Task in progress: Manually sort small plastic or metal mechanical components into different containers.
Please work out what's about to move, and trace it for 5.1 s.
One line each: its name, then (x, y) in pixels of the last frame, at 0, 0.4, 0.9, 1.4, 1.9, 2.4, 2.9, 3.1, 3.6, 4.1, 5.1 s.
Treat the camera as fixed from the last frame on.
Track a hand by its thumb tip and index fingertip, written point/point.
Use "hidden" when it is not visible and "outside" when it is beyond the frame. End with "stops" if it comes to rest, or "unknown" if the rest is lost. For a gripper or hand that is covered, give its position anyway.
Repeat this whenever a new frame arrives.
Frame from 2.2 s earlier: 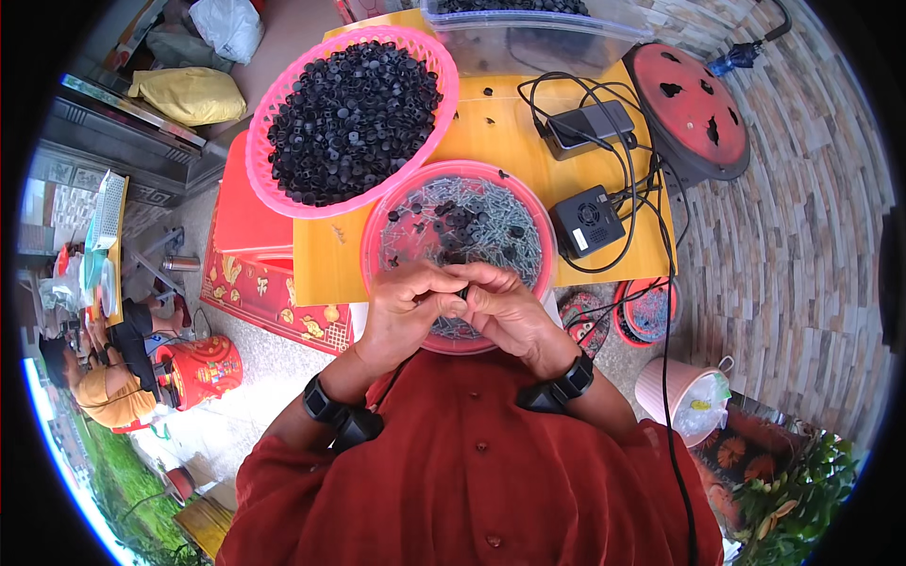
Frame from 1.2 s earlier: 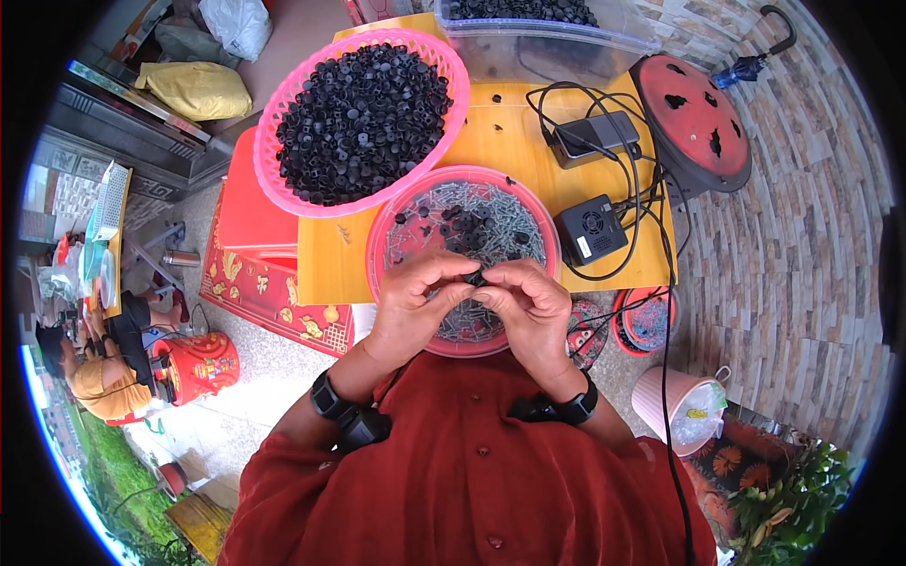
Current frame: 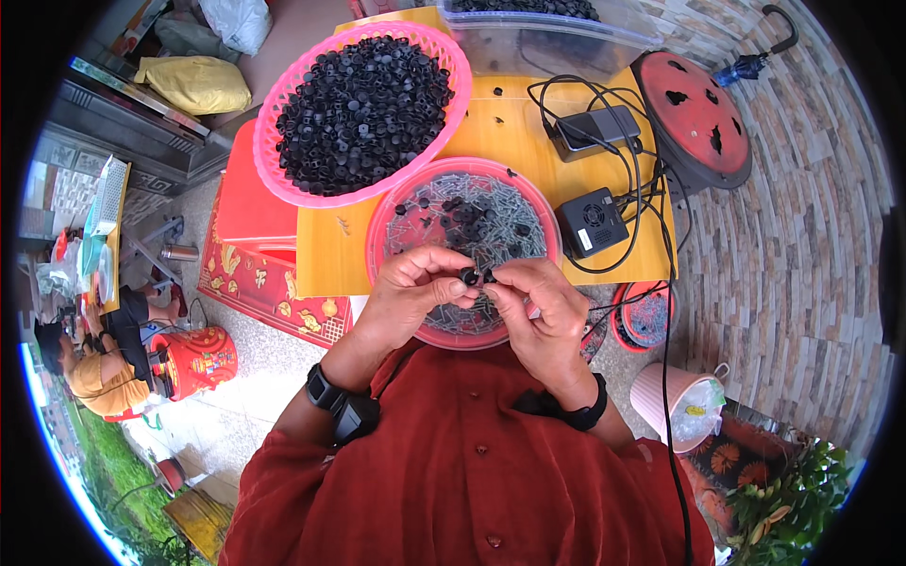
black plastic cap: (469, 277) (472, 278) (474, 286) (470, 289) (468, 292) (468, 287) (471, 52) hidden hidden hidden hidden
left hand: (462, 283)/(467, 265) (462, 283)/(470, 265) (464, 289)/(471, 272) (464, 292)/(470, 279) (460, 294)/(467, 284) (461, 292)/(470, 276) (460, 46)/(465, 55) outside (437, 152)/(438, 153) (434, 285)/(426, 271) (456, 240)/(466, 236)
right hand: (496, 286)/(501, 274) (491, 290)/(493, 278) (491, 289)/(492, 281) (485, 296)/(488, 289) (475, 296)/(478, 276) (479, 290)/(464, 265) (484, 277)/(479, 266) (481, 287)/(478, 278) (484, 280)/(485, 267) (482, 279)/(481, 262) (480, 260)/(473, 236)

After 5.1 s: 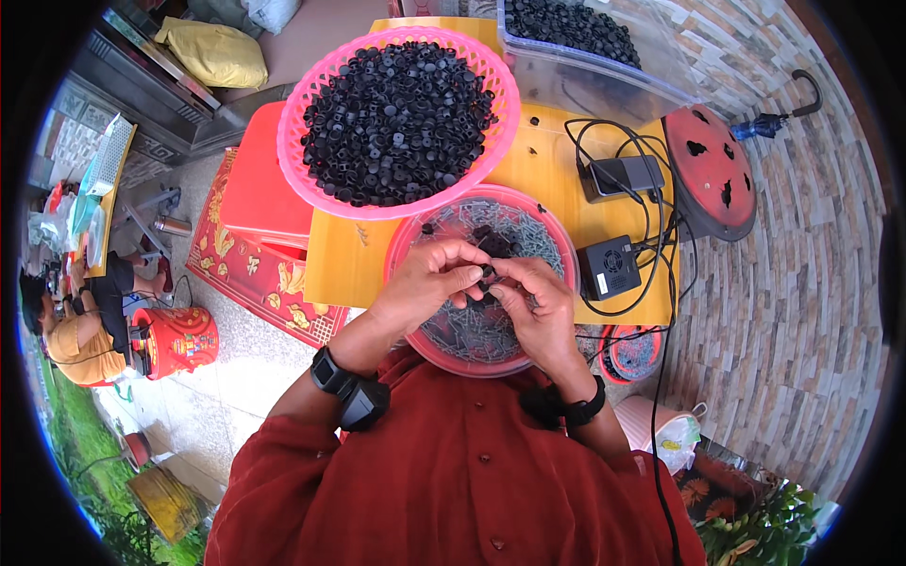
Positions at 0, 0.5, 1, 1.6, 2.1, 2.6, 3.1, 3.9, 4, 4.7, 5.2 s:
small black plastic insert: (487, 272) (497, 285) (534, 279) (534, 280) (527, 287) (532, 285) (539, 286) (526, 292) (524, 294) (521, 302) (535, 296)
left hand: (479, 268)/(488, 264) (489, 282)/(490, 278) (468, 305)/(466, 293) (467, 293)/(458, 275) (463, 298)/(463, 288) (478, 292)/(472, 276) (489, 287)/(491, 280) (516, 291)/(517, 286) (514, 294)/(515, 289) (522, 311)/(518, 298) (370, 143)/(371, 124)
right hand: (500, 290)/(498, 266) (501, 292)/(504, 280) (547, 276)/(532, 265) (546, 280)/(536, 267) (539, 287)/(531, 274) (540, 285)/(534, 274) (549, 286)/(541, 274) (535, 294)/(532, 283) (532, 295)/(530, 285) (527, 300)/(523, 297) (546, 296)/(536, 284)

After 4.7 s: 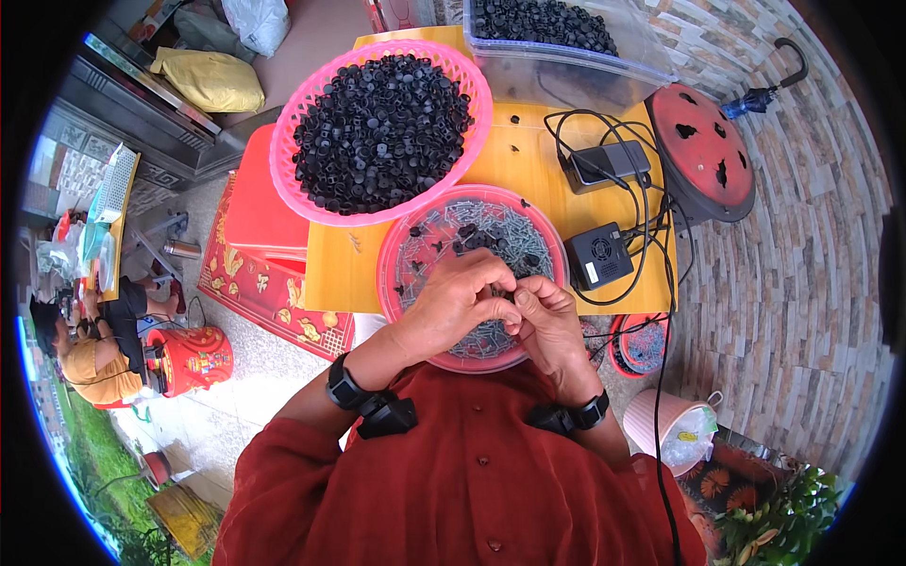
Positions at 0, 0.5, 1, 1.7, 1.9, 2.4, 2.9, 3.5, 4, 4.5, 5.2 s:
black plastic cap: hidden hidden (445, 205) (487, 285) (488, 286) (487, 292) (489, 291) (485, 300) (482, 313) (476, 316) (472, 92)
left hand: (511, 304)/(506, 291) (361, 155)/(360, 136) (441, 214)/(453, 190) (477, 296)/(484, 275) (478, 294)/(486, 276) (478, 297)/(486, 279) (481, 297)/(485, 280) (476, 303)/(483, 288) (472, 315)/(485, 302) (469, 317)/(477, 311) (457, 89)/(460, 88)
right hand: (518, 294)/(514, 291) (536, 288)/(526, 278) (529, 289)/(526, 271) (501, 298)/(506, 286) (501, 296)/(506, 287) (501, 302)/(499, 291) (501, 301)/(505, 290) (498, 307)/(498, 302) (488, 316)/(495, 303) (480, 318)/(486, 307) (488, 309)/(493, 299)

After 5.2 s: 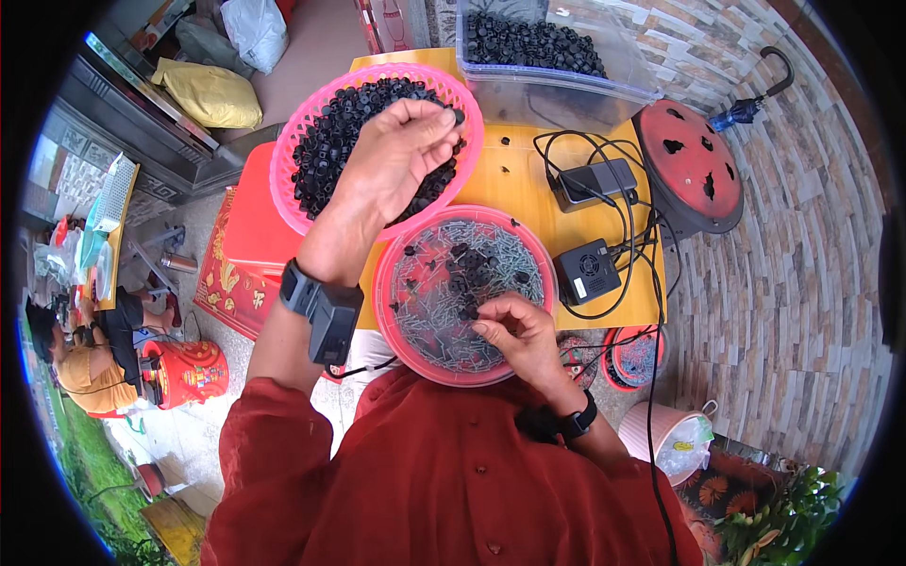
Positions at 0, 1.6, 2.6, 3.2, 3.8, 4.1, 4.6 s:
small black plastic insert: hidden hidden (444, 295) (479, 301) (475, 297) (456, 282) (454, 282)
left hand: (443, 114)/(446, 112) (450, 272)/(445, 258) (447, 304)/(448, 288) (476, 311)/(479, 294) (485, 305)/(480, 295) (463, 284)/(461, 274) (447, 284)/(457, 267)
right hand: (478, 326)/(482, 316) (482, 280)/(471, 265) (497, 303)/(495, 295) (509, 289)/(506, 295) (498, 305)/(501, 312) (500, 297)/(510, 296) (495, 307)/(498, 303)

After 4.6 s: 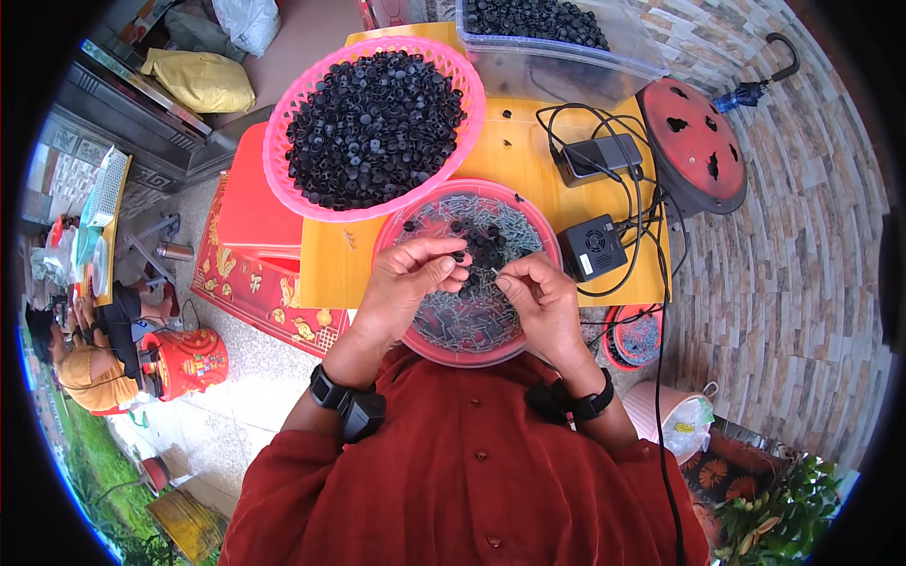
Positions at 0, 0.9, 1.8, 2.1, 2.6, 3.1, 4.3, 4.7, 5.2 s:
small black plastic insert: (459, 256) (487, 279) (517, 282) (519, 276) (482, 255) (493, 255) (542, 268) (539, 274) (529, 274)
black plastic cap: hidden hidden hidden hidden (453, 242) (474, 254) hidden hidden hidden
left hand: (451, 258)/(462, 241) (475, 274)/(481, 268) (356, 162)/(353, 152) (354, 155)/(347, 150) (437, 239)/(449, 218) (459, 254)/(470, 236) (465, 257)/(473, 247) (350, 153)/(352, 138) (355, 162)/(360, 149)
right hand: (501, 282)/(504, 278) (501, 283)/(503, 288) (524, 288)/(522, 277) (525, 284)/(524, 273) (484, 269)/(488, 245) (494, 271)/(498, 250) (544, 278)/(549, 262) (544, 280)/(547, 266) (531, 283)/(536, 267)

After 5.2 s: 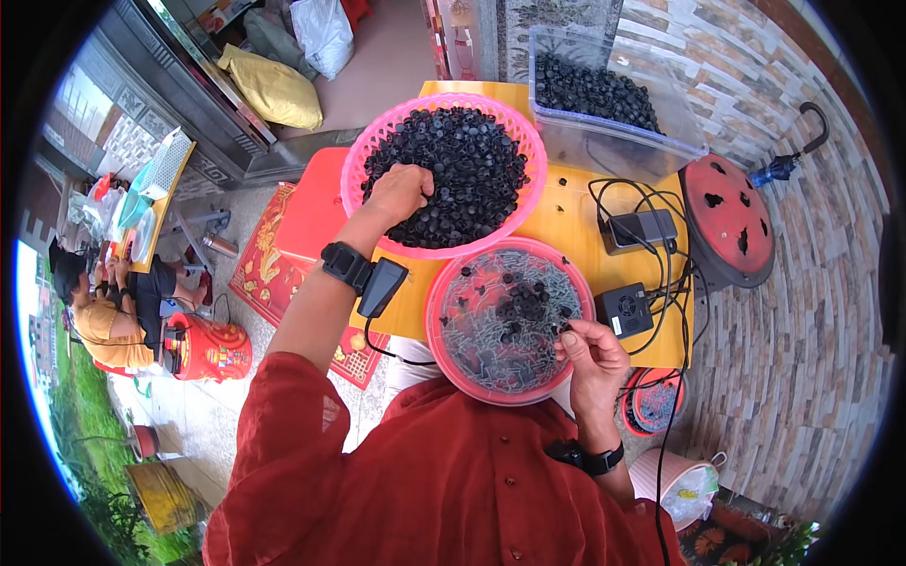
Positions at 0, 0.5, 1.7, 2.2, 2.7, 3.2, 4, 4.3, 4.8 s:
small black plastic insert: (565, 328) (563, 311) (531, 309) hidden hidden hidden hidden hidden hidden
black plastic cap: hidden (481, 228) (524, 307) (523, 305) (524, 309) (524, 307) (552, 114) hidden hidden
left hand: (419, 205)/(425, 193) (471, 227)/(484, 215) (515, 311)/(529, 295) (517, 306)/(527, 292) (516, 311)/(527, 298) (514, 310)/(521, 293) (540, 111)/(539, 105) (532, 92)/(532, 90) (465, 182)/(451, 149)
right hand: (566, 337)/(572, 323) (565, 321)/(569, 308) (535, 317)/(539, 309) (532, 313)/(537, 309) (530, 313)/(537, 302) (534, 310)/(527, 289) (548, 322)/(529, 312) (556, 324)/(539, 317) (538, 337)/(526, 331)

